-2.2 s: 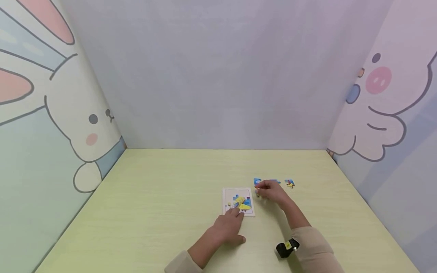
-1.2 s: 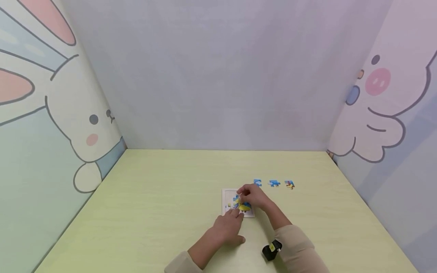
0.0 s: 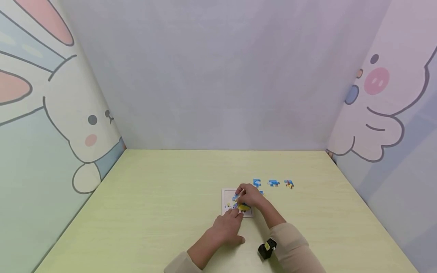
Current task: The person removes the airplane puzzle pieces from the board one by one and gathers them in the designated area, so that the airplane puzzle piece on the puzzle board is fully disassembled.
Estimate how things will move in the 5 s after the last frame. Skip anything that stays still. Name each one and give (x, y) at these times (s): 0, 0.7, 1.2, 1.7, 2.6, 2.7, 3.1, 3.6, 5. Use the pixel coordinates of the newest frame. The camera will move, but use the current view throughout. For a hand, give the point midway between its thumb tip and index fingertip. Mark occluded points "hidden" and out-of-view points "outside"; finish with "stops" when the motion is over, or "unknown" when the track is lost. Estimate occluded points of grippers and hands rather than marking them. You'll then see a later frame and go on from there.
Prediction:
yellow and blue puzzle piece: (236, 199) (239, 196) (242, 196) (251, 196) (268, 195) (269, 195) (275, 193) stops
left hand: (244, 231) (244, 230) (244, 232) (244, 231) (254, 229) stops
right hand: (237, 200) (241, 194) (243, 195) (251, 197) (271, 194) (273, 193) (278, 191) (280, 193) (273, 193)

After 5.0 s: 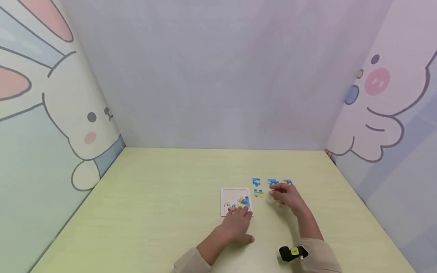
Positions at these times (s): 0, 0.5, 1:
right hand: (272, 192) (260, 196) (250, 199)

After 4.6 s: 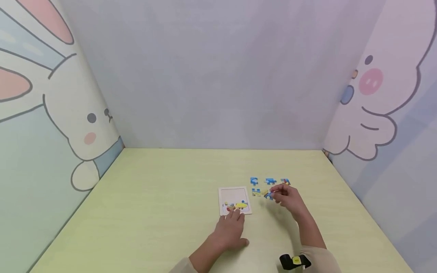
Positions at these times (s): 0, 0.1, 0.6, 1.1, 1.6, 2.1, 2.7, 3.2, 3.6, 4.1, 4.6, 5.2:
blue puzzle piece with yellow tab: (269, 194) (271, 193) (282, 191) (289, 193) stops
right hand: (274, 195) (276, 193) (288, 190) (295, 192) (297, 192) (296, 192) (277, 189) (248, 194) (236, 195) (228, 198) (225, 202) (225, 204)

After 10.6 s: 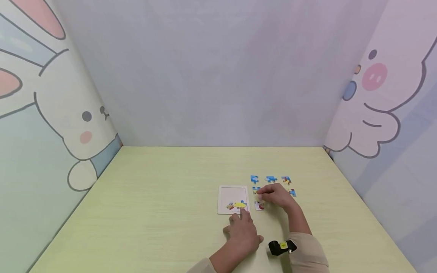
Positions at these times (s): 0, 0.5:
right hand: (260, 197) (249, 195)

